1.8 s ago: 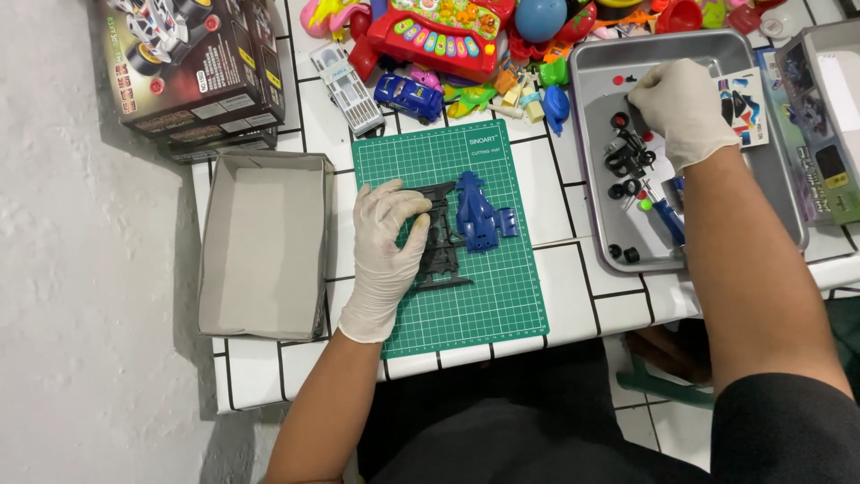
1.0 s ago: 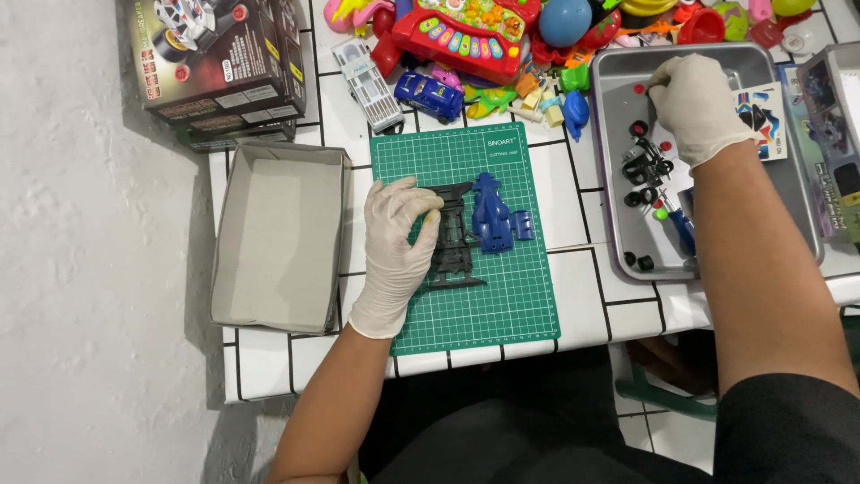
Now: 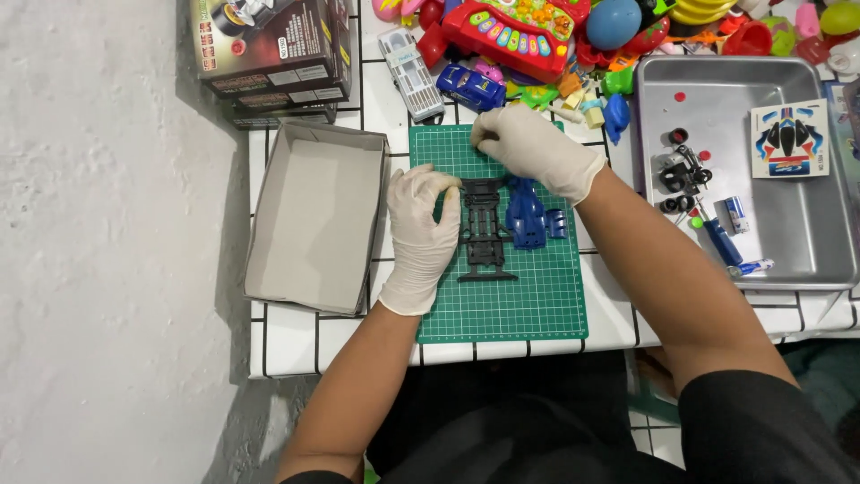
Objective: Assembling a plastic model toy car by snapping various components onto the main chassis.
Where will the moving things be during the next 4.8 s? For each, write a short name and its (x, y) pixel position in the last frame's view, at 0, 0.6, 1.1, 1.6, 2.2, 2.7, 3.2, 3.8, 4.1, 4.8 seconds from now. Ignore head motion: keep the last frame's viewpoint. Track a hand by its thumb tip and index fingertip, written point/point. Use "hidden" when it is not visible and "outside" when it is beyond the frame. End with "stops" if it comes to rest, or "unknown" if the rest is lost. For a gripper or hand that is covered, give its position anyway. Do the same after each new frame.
black rubber tire: (679, 136) (679, 136) (679, 136) (679, 136) (679, 136) (678, 144) (751, 155) (791, 206) (729, 197) (618, 190)
black plastic wheel hub: hidden hidden hidden hidden hidden hidden hidden hidden (602, 126) (553, 135)
left hand: (455, 189)/(458, 188) (454, 190)/(456, 187) (455, 189)/(457, 189) (455, 189)/(458, 189) (462, 187)/(469, 190) (661, 201)/(653, 191) (694, 172)/(698, 172) (723, 172)/(723, 172) (613, 136)/(614, 124) (550, 143)/(555, 134)
right hand: (484, 146)/(477, 144) (477, 143)/(469, 138) (484, 142)/(477, 135) (489, 144)/(482, 138) (699, 119)/(683, 115) (676, 136)/(675, 135) (752, 151)/(745, 135) (782, 217)/(779, 190) (718, 212)/(728, 182) (610, 206)/(613, 176)

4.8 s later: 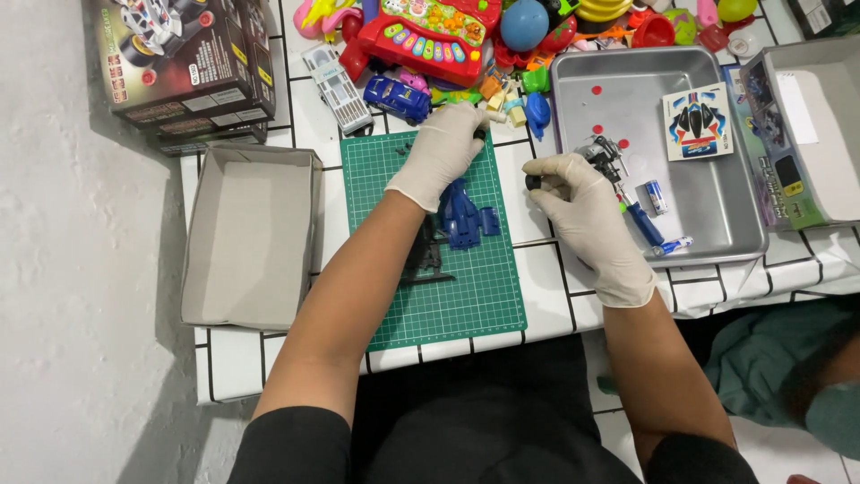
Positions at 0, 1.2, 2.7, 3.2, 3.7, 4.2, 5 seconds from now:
black rubber tire: (533, 181) (451, 135) stops
black rubber tire: (609, 188) (609, 188) (620, 190) (625, 169) (477, 160) (458, 153) hidden
black plastic wheel hub: (596, 192) (596, 192) (604, 190) (592, 168) (431, 135) (423, 144) (491, 121)
left hand: (478, 142)/(481, 132) (439, 143)/(444, 125) (589, 187)/(595, 176) (588, 178)/(586, 164) (433, 145)/(427, 136) (427, 154)/(418, 144) (481, 130)/(486, 117)
right hand: (528, 197)/(527, 169) (453, 150)/(454, 130) (612, 200)/(610, 184) (625, 180)/(621, 154) (461, 167)/(461, 158) (457, 157)/(452, 150) (484, 130)/(489, 103)

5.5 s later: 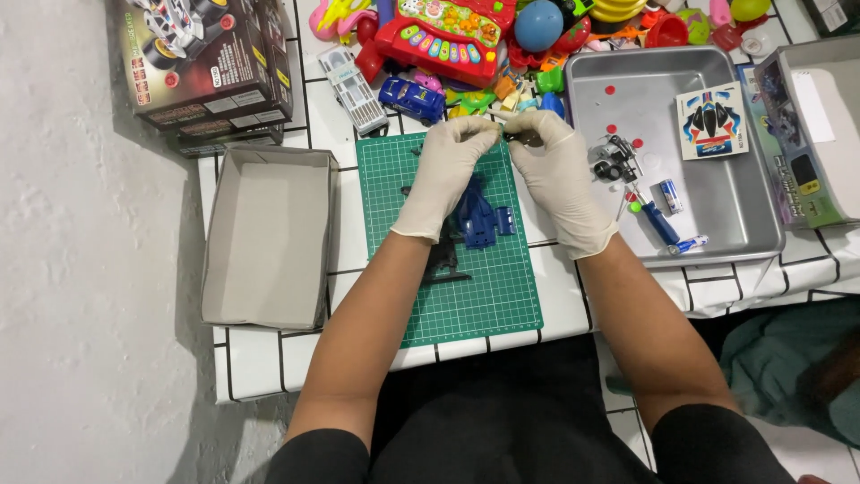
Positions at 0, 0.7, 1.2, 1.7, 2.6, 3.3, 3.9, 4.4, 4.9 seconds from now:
black plastic wheel hub: hidden (500, 138) (495, 117) (510, 114) (494, 127) (494, 127) (494, 127) hidden hidden
black plastic wheel hub: (511, 136) (508, 153) (495, 144) (495, 144) (495, 144) (495, 144) (495, 144) hidden hidden
black plastic wheel hub: (607, 248) (607, 248) (607, 248) (607, 248) (607, 248) hidden hidden (494, 140) (442, 136)
black plastic wheel hub: (622, 252) (622, 252) (622, 252) hidden hidden hidden hidden (582, 146) (480, 127)
left hand: (502, 132)/(502, 124) (504, 127)/(500, 132) (495, 115)/(502, 103) (500, 110)/(507, 97) (474, 124)/(475, 101) (610, 216)/(609, 220) (612, 225)/(614, 240) (496, 146)/(497, 131) (444, 135)/(444, 126)
right hand: (507, 143)/(507, 122) (498, 156)/(499, 150) (499, 154)/(509, 130) (508, 123)/(511, 103) (499, 113)/(497, 102) (626, 247)/(630, 248) (660, 232)/(646, 226) (584, 164)/(571, 134) (483, 136)/(473, 121)

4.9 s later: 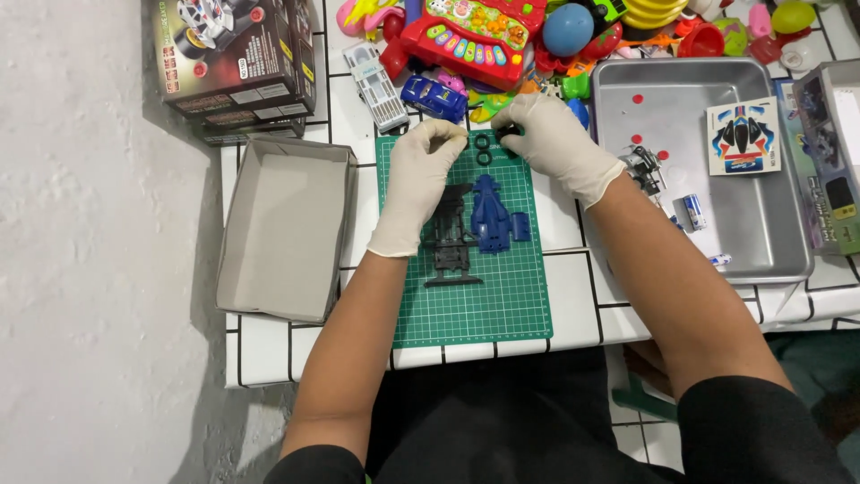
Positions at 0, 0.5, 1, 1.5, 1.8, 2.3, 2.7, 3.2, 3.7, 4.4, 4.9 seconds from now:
black plastic wheel hub: (464, 140) (485, 145) (497, 150) (507, 154) hidden hidden hidden hidden hidden hidden hidden
black plastic wheel hub: (503, 132) (501, 139) (514, 141) stops
left hand: (466, 139)/(467, 129) (489, 153)/(488, 142) (501, 158)/(502, 156) (506, 154)/(497, 151) (510, 164)/(506, 151) (502, 162)/(499, 152) (509, 174)/(500, 162) (502, 152)/(514, 140) (505, 163)/(507, 151) (500, 165)/(499, 143) (501, 166)/(496, 157)
right hand: (505, 141)/(496, 125) (507, 156)/(493, 135) (513, 160)/(498, 135) (516, 163)/(501, 131) (517, 160)/(505, 133) (520, 161)/(508, 134) (519, 162)/(509, 138) (520, 162)/(507, 136) (519, 162)/(504, 132) (514, 160)/(499, 131) (518, 159)/(507, 136)

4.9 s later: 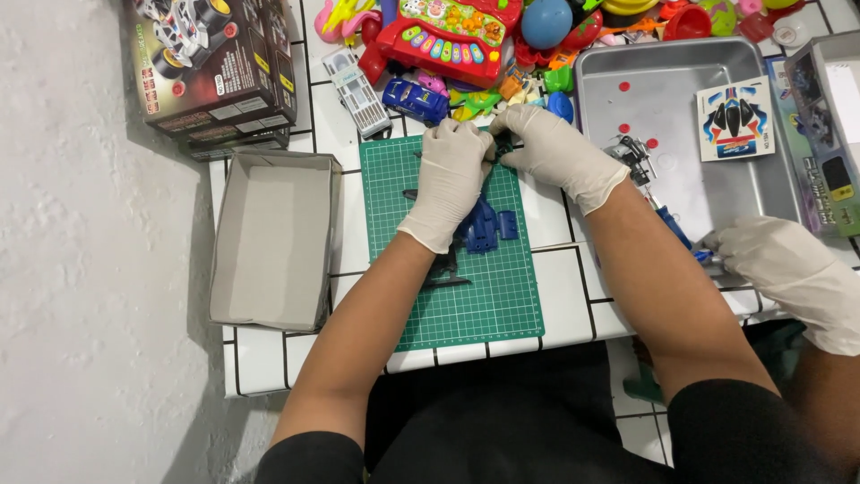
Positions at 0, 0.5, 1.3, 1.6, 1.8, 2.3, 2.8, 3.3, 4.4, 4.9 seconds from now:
black rubber tire: hidden hidden hidden hidden (613, 169) (613, 169) (611, 175) (612, 184) (497, 134) (486, 138)
left hand: (487, 165)/(481, 157) (489, 164)/(480, 142) (488, 162)/(479, 145) (464, 162)/(464, 128) (462, 170)/(465, 128) (463, 161)/(477, 134) (473, 164)/(480, 137) (484, 149)/(488, 126) (442, 159)/(454, 141) (453, 151)/(460, 134)
right hand: (503, 158)/(490, 135) (497, 158)/(484, 129) (496, 157)/(481, 126) (519, 121)/(514, 83) (583, 111)/(580, 78) (617, 172)/(620, 158) (618, 185)/(617, 165) (621, 185)/(615, 176) (482, 147)/(496, 135) (481, 139)/(484, 136)

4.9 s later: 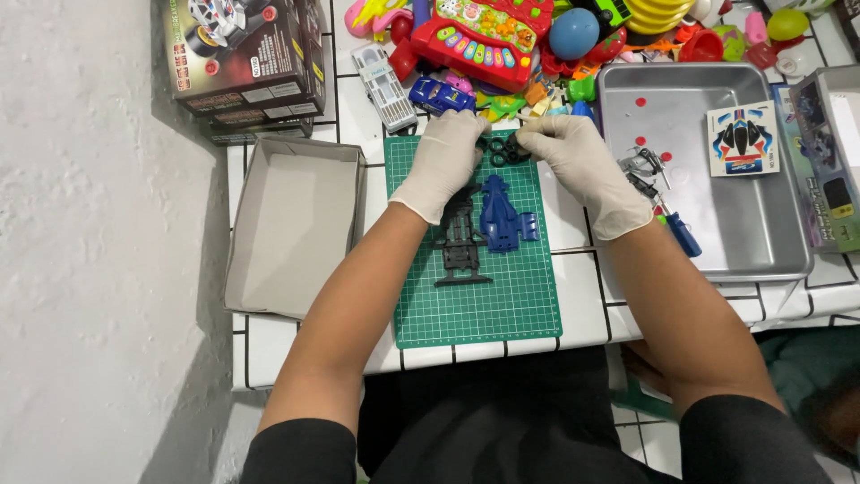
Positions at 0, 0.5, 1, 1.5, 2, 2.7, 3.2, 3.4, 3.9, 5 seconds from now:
black rubber tire: (497, 160) (480, 158) (469, 170) (479, 162) stops
black rubber tire: (520, 138) (512, 140) (504, 141) stops
left hand: (476, 152)/(484, 135) (471, 150)/(481, 129) (462, 164)/(469, 141) (476, 165)/(479, 138) (480, 161)/(481, 139) (454, 254)/(441, 214) (464, 289)/(437, 237) (463, 288)/(434, 234) (455, 292)/(427, 240) (472, 283)/(443, 233)
right hand: (513, 139)/(516, 137) (494, 159)/(488, 144) (507, 155)/(501, 145) (515, 170)/(510, 159) (527, 168)/(521, 150) (524, 264)/(554, 203) (521, 263)/(552, 210) (519, 261)/(552, 206) (522, 265)/(551, 209) (537, 263)/(563, 212)

